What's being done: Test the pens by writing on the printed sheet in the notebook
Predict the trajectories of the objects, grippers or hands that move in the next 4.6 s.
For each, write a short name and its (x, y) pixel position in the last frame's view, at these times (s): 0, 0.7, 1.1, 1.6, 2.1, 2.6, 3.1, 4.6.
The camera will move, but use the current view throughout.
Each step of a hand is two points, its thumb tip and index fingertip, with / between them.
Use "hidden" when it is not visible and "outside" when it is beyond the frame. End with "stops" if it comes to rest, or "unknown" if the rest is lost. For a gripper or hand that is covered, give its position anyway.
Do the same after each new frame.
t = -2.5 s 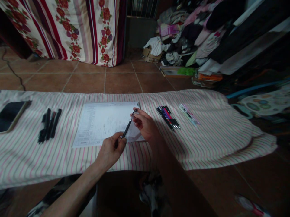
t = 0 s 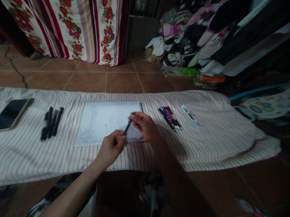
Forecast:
right hand: (130, 116)/(131, 116) (128, 117)/(130, 116) (128, 118)/(129, 116) (129, 117)/(127, 115) (130, 116)/(126, 114) (129, 115)/(127, 115) (124, 118)/(130, 122) (130, 116)/(126, 113)

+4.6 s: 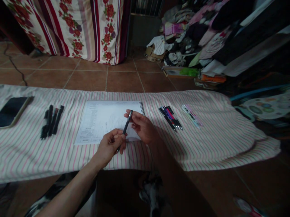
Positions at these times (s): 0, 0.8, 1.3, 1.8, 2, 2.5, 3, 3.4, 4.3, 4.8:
black pen with silver clip: (125, 128) (124, 129) (127, 127) (123, 127) (122, 129) (120, 129) (125, 129) (125, 129) (123, 127) (131, 130)
left hand: (127, 135)/(127, 137) (123, 137)/(123, 136) (128, 132)/(128, 135) (126, 129)/(127, 133) (127, 131)/(127, 134) (125, 132)/(124, 135) (128, 135)/(126, 136) (129, 134)/(125, 137) (125, 133)/(125, 133) (121, 130)/(123, 129)
right hand: (131, 115)/(127, 112) (124, 118)/(130, 120) (131, 115)/(127, 120) (123, 122)/(121, 123) (123, 122)/(121, 122) (126, 116)/(122, 121) (128, 115)/(125, 116) (127, 116)/(123, 118) (125, 118)/(123, 119) (134, 117)/(131, 121)

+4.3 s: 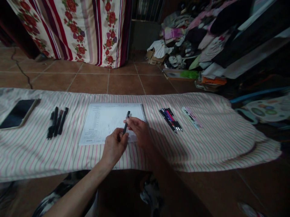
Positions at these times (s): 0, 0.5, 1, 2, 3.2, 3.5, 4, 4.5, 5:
black pen with silver clip: (125, 128) (134, 128) (154, 130) (205, 120) (198, 120) (195, 119) stops
left hand: (127, 133)/(126, 134) (123, 131)/(124, 130) (127, 135)/(129, 133) (130, 137)/(132, 134) (128, 136)/(130, 133) (118, 133)/(120, 130) (76, 125)/(77, 122) (66, 124)/(65, 123) (68, 126)/(67, 127)
right hand: (127, 119)/(125, 120) (135, 119)/(132, 122) (150, 121)/(148, 122) (201, 117)/(201, 114) unknown

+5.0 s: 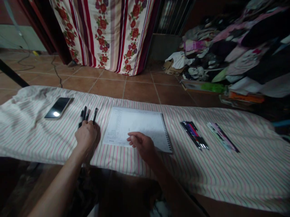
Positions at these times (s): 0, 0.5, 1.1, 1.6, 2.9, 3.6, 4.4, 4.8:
black pen with orange end: (87, 116) (87, 116) (87, 116) (87, 119) (131, 133) (134, 134) (137, 138) (137, 139)
left hand: (94, 124)/(92, 126) (97, 124)/(96, 125) (96, 123)/(94, 121) (90, 122)/(87, 124) (131, 131)/(133, 133) (135, 132)/(135, 136) (139, 136)/(137, 141) (139, 136)/(137, 142)
right hand: (131, 137)/(128, 136) (130, 136)/(127, 135) (131, 136)/(127, 136) (131, 137)/(126, 137) (140, 128)/(136, 127) (140, 129)/(136, 127) (140, 127)/(139, 134) (139, 127)/(139, 134)

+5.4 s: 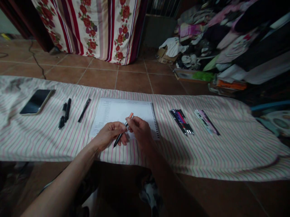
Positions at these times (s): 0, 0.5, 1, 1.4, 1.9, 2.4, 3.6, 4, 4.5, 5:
left hand: (127, 127)/(126, 132) (128, 127)/(127, 135) (127, 128)/(127, 134) (129, 127)/(127, 134) (131, 129)/(129, 137) (132, 130)/(130, 140) (125, 129)/(125, 127) (126, 130)/(126, 129) (128, 130)/(129, 132) (131, 128)/(133, 136)
right hand: (127, 118)/(128, 125) (127, 119)/(128, 126) (127, 119)/(126, 125) (128, 118)/(126, 123) (128, 118)/(126, 124) (129, 117)/(126, 123) (129, 118)/(130, 126) (130, 118)/(131, 127) (132, 119)/(135, 129) (133, 120)/(129, 117)

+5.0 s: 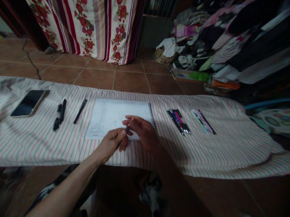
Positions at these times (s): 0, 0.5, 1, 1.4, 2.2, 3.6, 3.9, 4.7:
left hand: (127, 129)/(130, 137) (128, 131)/(127, 140) (126, 130)/(128, 129) (127, 130)/(126, 127) (127, 130)/(128, 133) (124, 134)/(124, 130) (125, 134)/(125, 135) (126, 131)/(126, 130)
right hand: (130, 121)/(126, 117) (127, 122)/(125, 123) (127, 120)/(126, 120) (130, 119)/(132, 127) (131, 121)/(136, 130) (130, 121)/(132, 128) (130, 122)/(132, 129) (129, 120)/(130, 126)

